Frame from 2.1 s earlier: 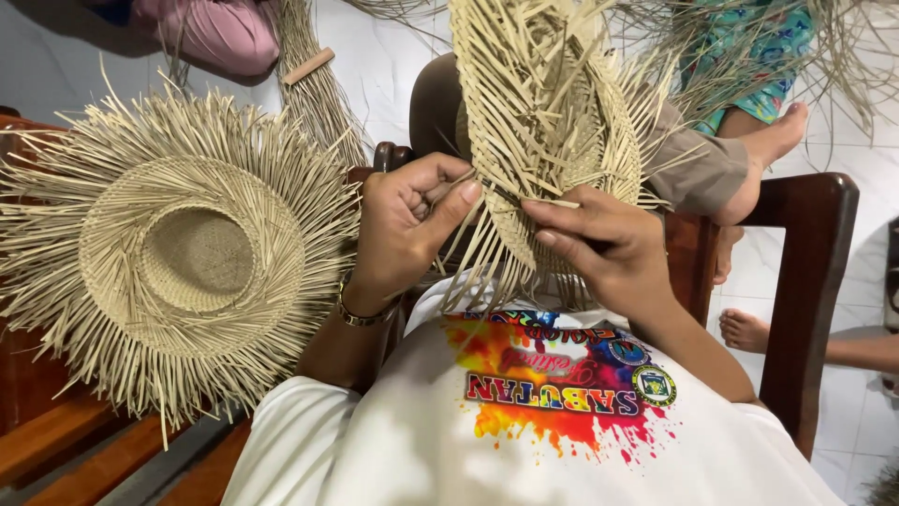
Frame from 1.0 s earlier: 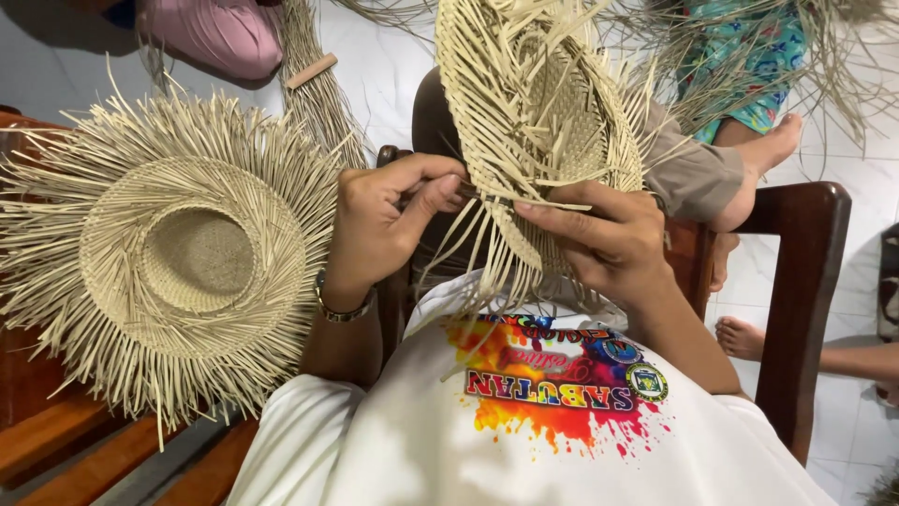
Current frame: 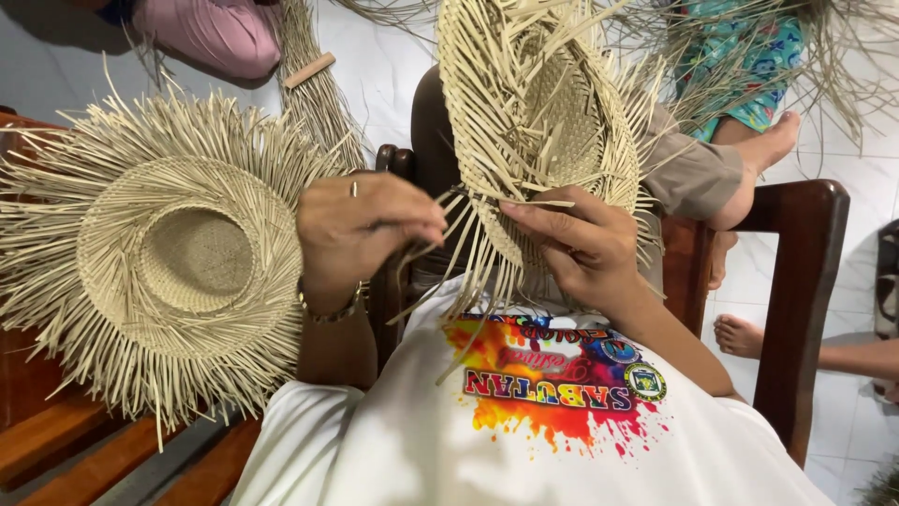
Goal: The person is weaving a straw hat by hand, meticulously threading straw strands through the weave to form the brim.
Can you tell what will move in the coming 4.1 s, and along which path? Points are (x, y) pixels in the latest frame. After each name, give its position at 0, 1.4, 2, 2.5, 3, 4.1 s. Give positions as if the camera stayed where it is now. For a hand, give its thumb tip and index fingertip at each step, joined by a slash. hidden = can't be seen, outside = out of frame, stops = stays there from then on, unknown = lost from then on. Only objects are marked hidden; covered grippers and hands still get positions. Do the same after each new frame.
partly woven straw hat: (539, 124) (546, 128) stops
thin dark metal weaving needle: (449, 197) (468, 177) (474, 180) hidden hidden (556, 240)
left hand: (438, 232)/(438, 232) (462, 164)/(459, 172) (470, 172)/(463, 172) (450, 204)/(455, 192) (476, 193)/(483, 187) (474, 190)/(473, 167)
right hand: (523, 216)/(502, 210) (526, 211)/(512, 198) (526, 211)/(510, 198) (525, 209)/(501, 199) (542, 227)/(518, 215) (594, 272)/(576, 249)

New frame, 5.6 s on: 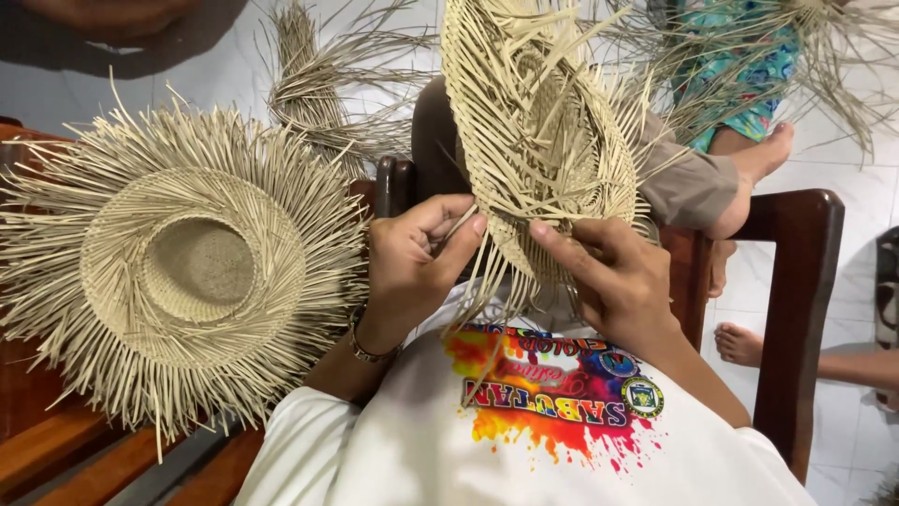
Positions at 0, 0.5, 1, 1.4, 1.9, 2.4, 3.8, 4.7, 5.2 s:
left hand: (475, 221)/(483, 212) (477, 221)/(485, 212) (476, 220)/(486, 217) (476, 212)/(486, 213) (474, 211)/(484, 212) (474, 201)/(480, 202) (473, 217)/(477, 205) stops
right hand: (579, 249)/(531, 233) (587, 254)/(533, 228) (587, 249)/(533, 230) (557, 245)/(523, 225) (549, 238)/(512, 219) (570, 242)/(527, 224) (588, 249)/(532, 227) (566, 240)/(515, 227) (580, 244)/(524, 228)

